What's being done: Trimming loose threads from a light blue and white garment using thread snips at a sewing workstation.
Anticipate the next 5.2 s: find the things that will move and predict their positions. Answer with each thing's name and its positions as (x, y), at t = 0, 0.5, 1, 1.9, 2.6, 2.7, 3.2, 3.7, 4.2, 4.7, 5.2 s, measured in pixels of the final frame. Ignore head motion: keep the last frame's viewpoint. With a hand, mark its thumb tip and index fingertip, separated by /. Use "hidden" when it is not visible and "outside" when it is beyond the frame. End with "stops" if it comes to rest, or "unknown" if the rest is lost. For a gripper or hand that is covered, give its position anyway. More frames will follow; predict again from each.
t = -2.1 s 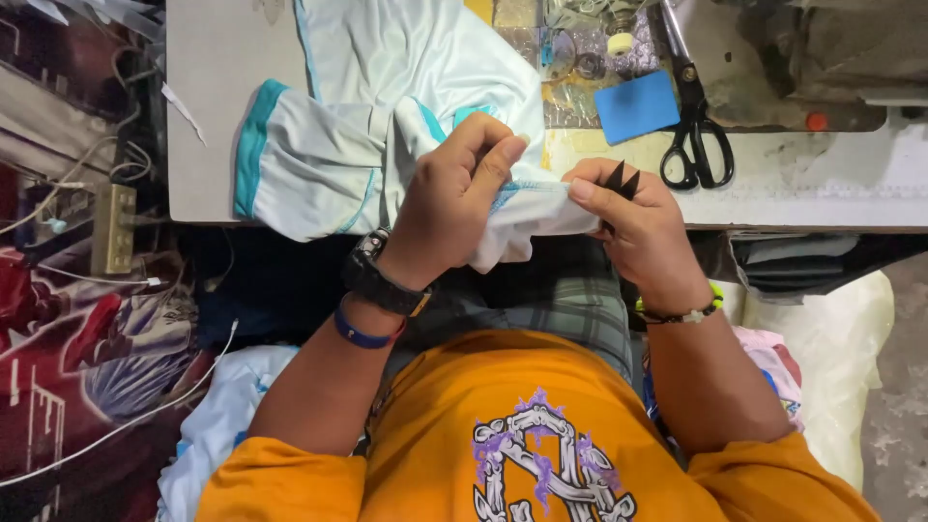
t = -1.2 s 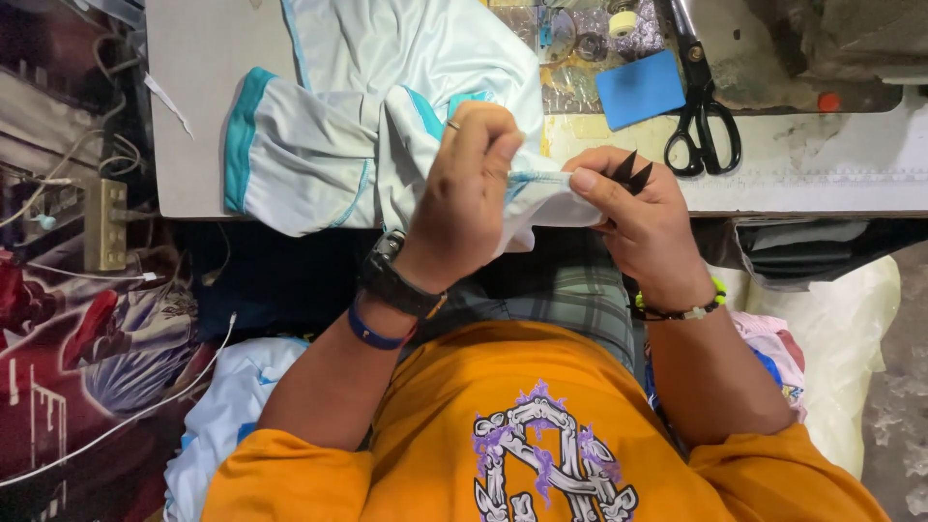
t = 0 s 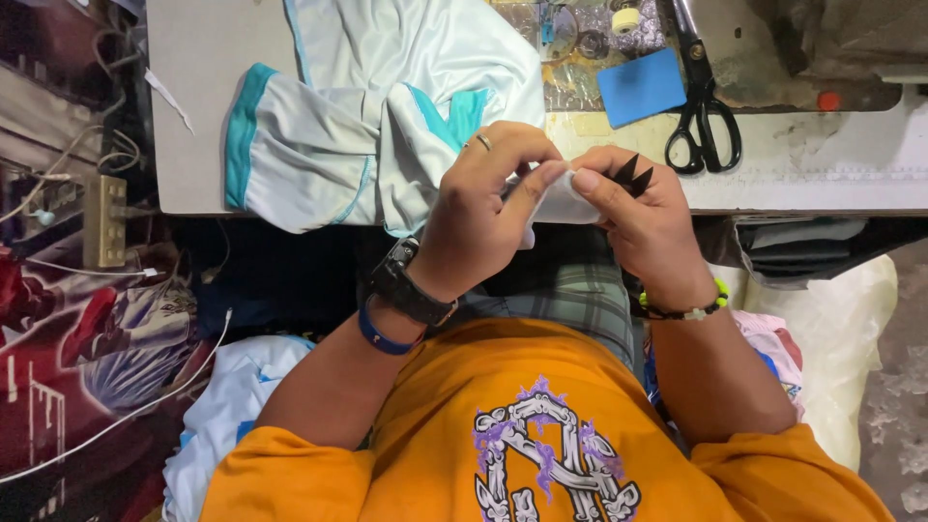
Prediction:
light blue and white garment with teal trim: (403, 110) (375, 107) (395, 112) (437, 110) (674, 109) (645, 105) (529, 59) (416, 67) (398, 79) (392, 77) (396, 89)
small black thread snips: (631, 178) (631, 182) (632, 180) (637, 193) (659, 182) (644, 177) (652, 161) (661, 144) (647, 143) (640, 145) (628, 154)
left hand: (556, 163)/(551, 167) (450, 97)/(454, 100) (551, 187)/(564, 138) (491, 175)/(486, 186) unknown
right hand: (583, 176)/(571, 184) (579, 177)/(573, 185) (584, 178)/(578, 176) (597, 190)/(589, 190) (647, 180)/(623, 177) (629, 175)/(611, 159) (592, 168)/(582, 156) (595, 146)/(592, 147) (584, 131)/(589, 141) (580, 137)/(583, 144) (570, 147)/(572, 166)

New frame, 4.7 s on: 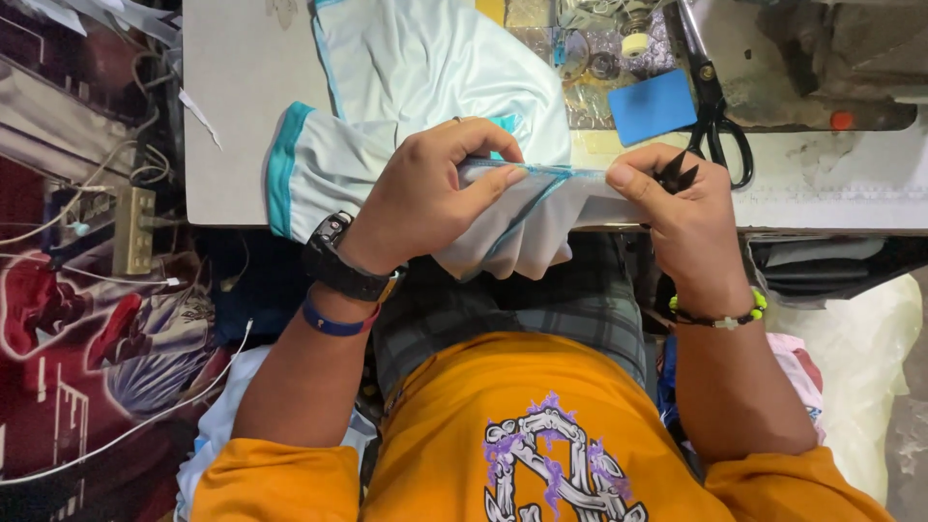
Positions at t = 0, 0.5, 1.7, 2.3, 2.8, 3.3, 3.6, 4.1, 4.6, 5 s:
light blue and white garment with teal trim: (432, 109) (436, 121) (433, 128) (436, 133) (471, 157) (458, 150) (469, 142) (465, 139) stops
small black thread snips: (674, 175) (664, 185) (651, 167) (662, 189) (621, 194) (620, 169) (663, 125) (642, 150) (633, 202) (604, 231)
left hand: (515, 172)/(524, 161) (533, 159)/(550, 161) (541, 178)/(546, 179) (521, 180)/(519, 173) (481, 117)/(476, 125) unknown
right hand: (613, 166)/(615, 173) (604, 177)/(606, 195) (585, 178)/(586, 179) (596, 192)/(593, 198) (564, 221)/(563, 219) (559, 194)/(553, 191) (609, 134)/(613, 130) (612, 166)/(623, 109) (580, 186)/(578, 182) (543, 222)/(553, 223)

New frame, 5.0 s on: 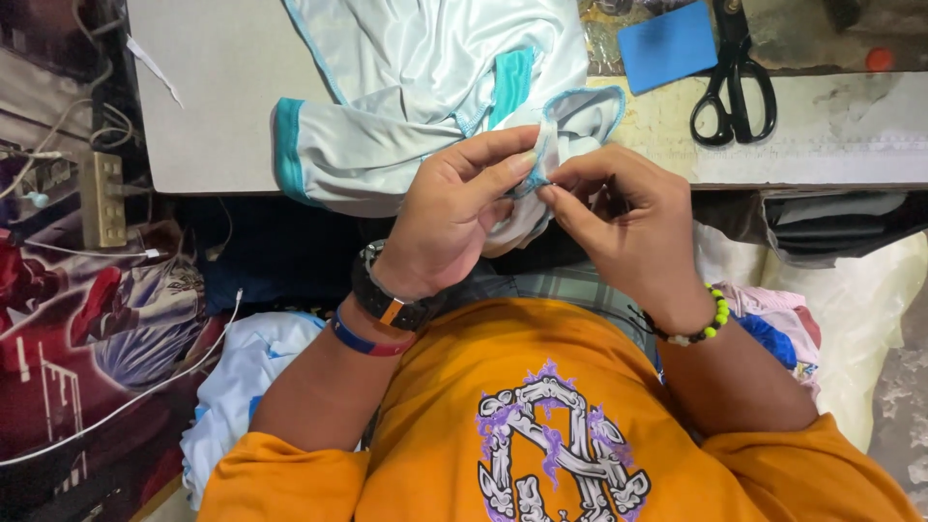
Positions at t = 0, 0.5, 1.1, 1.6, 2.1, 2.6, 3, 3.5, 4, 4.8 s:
light blue and white garment with teal trim: (450, 99) (446, 100) (447, 104) (426, 101) (427, 98) (439, 105) (443, 103) (448, 101) (448, 100) (453, 94)
small black thread snips: (612, 196) (584, 222) (623, 178) (620, 183) (637, 194) (662, 147) (668, 137) (629, 202) (596, 208) (656, 176)
left hand: (525, 162)/(540, 134) (530, 149)/(530, 175) (547, 173)/(555, 172) (555, 177)/(579, 128) (518, 153)/(540, 143) (525, 170)/(541, 174) (540, 156)/(554, 151) (545, 155)/(557, 154) (549, 157)/(555, 176) (525, 138)/(531, 158)
right hand: (543, 187)/(555, 187) (544, 206)/(545, 200) (567, 169)/(568, 162) (581, 167)/(584, 174) (575, 179)/(589, 166) (606, 143)/(607, 152) (609, 127)/(613, 133) (579, 165)/(577, 160) (569, 165)/(569, 163) (584, 150)/(590, 133)

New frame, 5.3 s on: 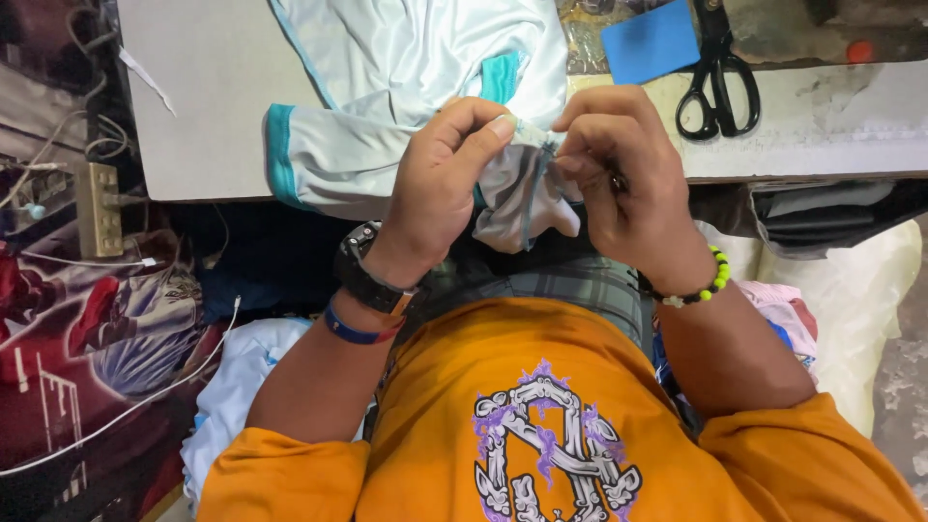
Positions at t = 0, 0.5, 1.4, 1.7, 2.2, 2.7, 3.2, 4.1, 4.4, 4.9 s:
light blue and white garment with teal trim: (432, 90) (457, 101) (461, 94) (432, 92) (428, 95) (423, 93) (416, 74) (436, 68) (441, 81) (436, 78)
small black thread snips: (616, 181) (641, 169) (680, 150) (701, 195) (669, 193) (617, 196) (675, 150) hidden hidden hidden
left hand: (505, 122)/(506, 149) (452, 100)/(475, 73) (502, 125)/(475, 123) (494, 134)/(513, 143) (506, 160)/(512, 177) (517, 170)/(510, 170) (513, 152)/(484, 160) (533, 177)/(539, 161) (524, 163)/(499, 178) (513, 163)/(500, 178)
right hand: (578, 145)/(571, 150) (541, 215)/(528, 217) (602, 145)/(619, 162) (641, 143)/(629, 158) (579, 164)/(582, 155) (564, 157)/(556, 163) (617, 136)/(610, 130) (603, 161)/(585, 149) (549, 153)/(571, 173) (549, 179)/(547, 189)

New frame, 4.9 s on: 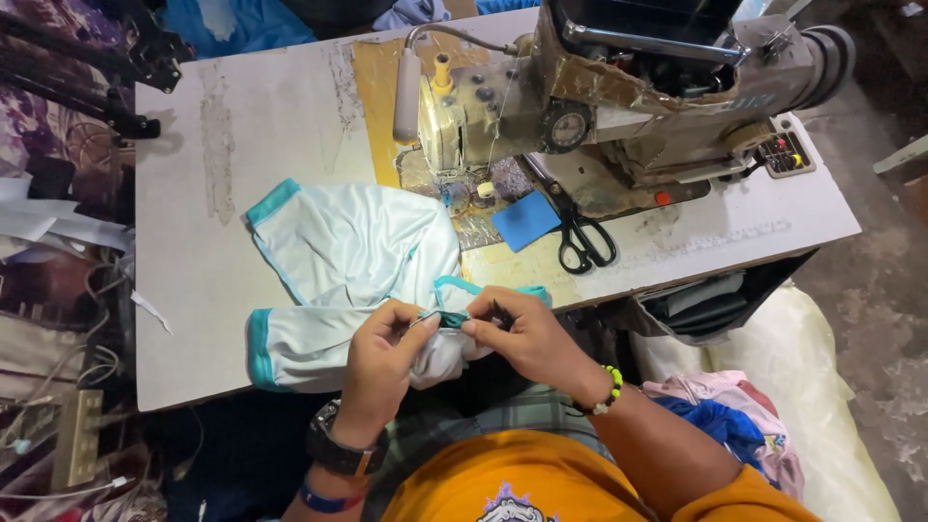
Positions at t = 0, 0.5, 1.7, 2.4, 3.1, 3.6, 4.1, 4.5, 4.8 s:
light blue and white garment with teal trim: (370, 276) (368, 276) (390, 281) (360, 297) (304, 281) (316, 287) (327, 314) (323, 301) (316, 317)
left hand: (437, 320)/(430, 332) (441, 324)/(440, 309) (357, 240)/(343, 224) (281, 208)/(300, 199) (373, 302)/(361, 297) (292, 300)/(307, 303) (336, 339)/(332, 327) (316, 336)/(294, 314) (265, 345)/(239, 363)
right hand: (462, 327)/(464, 334) (455, 330)/(469, 325) (447, 337)/(459, 344) (464, 263)/(464, 251) (441, 294)/(441, 284) (396, 313)/(395, 300) (398, 298)/(391, 286) (379, 319)/(388, 307) (365, 294)/(375, 256)

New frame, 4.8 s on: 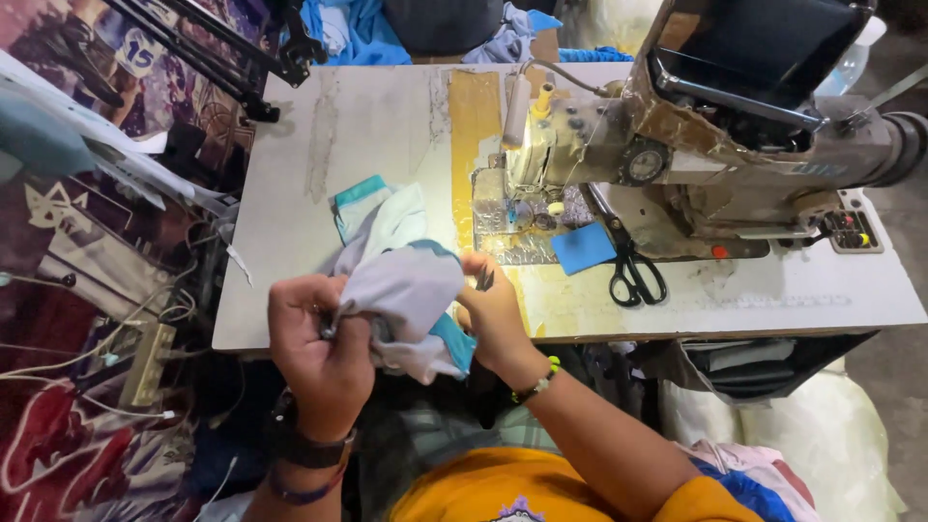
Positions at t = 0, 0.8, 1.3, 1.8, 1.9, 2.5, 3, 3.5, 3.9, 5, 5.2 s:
light blue and white garment with teal trim: (399, 283) (384, 287) (405, 301) (404, 296) (407, 286) (402, 262) (437, 298) (430, 288) (442, 289) (412, 249) (396, 241)
small black thread snips: (484, 278) (545, 264) (578, 256) (536, 293) (528, 301) (482, 341) hidden hidden hidden hidden hidden
left hand: (360, 293)/(340, 301) (308, 209)/(281, 224) (324, 257)/(318, 258) (369, 203)/(359, 216) (368, 238)/(353, 245) (441, 310)/(439, 319) (429, 247)/(427, 228) (407, 275)/(408, 274) (447, 251)/(444, 263) (525, 264)/(537, 243) (527, 281)/(546, 272)
right hand: (439, 274)/(451, 246) (499, 260)/(508, 248) (540, 252)/(548, 268) (502, 295)/(500, 307) (535, 280)/(522, 294) (476, 348)/(482, 341) (559, 271)/(538, 260) (573, 332)/(565, 328) (575, 332)/(567, 325) (549, 292)/(550, 288) (489, 318)/(488, 325)

